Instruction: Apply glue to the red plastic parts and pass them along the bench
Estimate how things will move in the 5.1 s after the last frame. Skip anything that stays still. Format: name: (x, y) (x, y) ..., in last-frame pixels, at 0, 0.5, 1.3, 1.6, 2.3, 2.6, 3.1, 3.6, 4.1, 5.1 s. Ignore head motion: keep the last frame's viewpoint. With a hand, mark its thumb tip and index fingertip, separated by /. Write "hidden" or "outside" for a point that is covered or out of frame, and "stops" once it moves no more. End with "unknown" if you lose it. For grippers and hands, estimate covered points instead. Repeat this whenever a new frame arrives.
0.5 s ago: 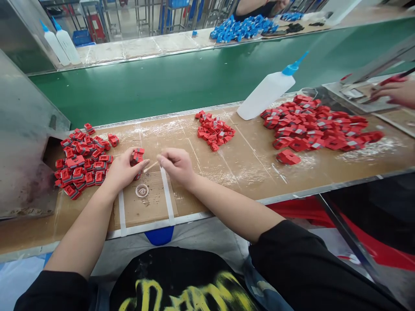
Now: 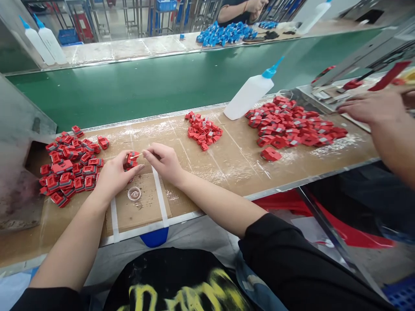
red and grey plastic housing: (132, 159) (131, 159) (127, 158) (126, 159) (124, 164) (126, 164) (126, 162) (130, 161) (136, 161) (140, 160)
thin glue applicator stick: (141, 155) (141, 156) (138, 187) (181, 112) hidden hidden hidden hidden hidden hidden
small red plastic cap: hidden hidden hidden hidden (128, 159) (130, 160) (127, 156) (132, 157) (137, 156) (142, 155)
left hand: (142, 165)/(136, 155) (142, 164)/(136, 156) (138, 164)/(132, 154) (136, 165)/(131, 155) (138, 167)/(129, 162) (138, 164)/(135, 157) (133, 161)/(134, 151) (139, 162)/(136, 150) (145, 164)/(142, 159) (145, 163)/(148, 159)
right hand: (144, 152)/(146, 159) (144, 153)/(147, 161) (139, 182)/(154, 180) (182, 114)/(178, 113) (130, 163)/(129, 158) (135, 162)/(130, 158) (135, 168)/(127, 159) (138, 165)/(125, 150) (138, 168)/(127, 149) (135, 167)/(129, 153)

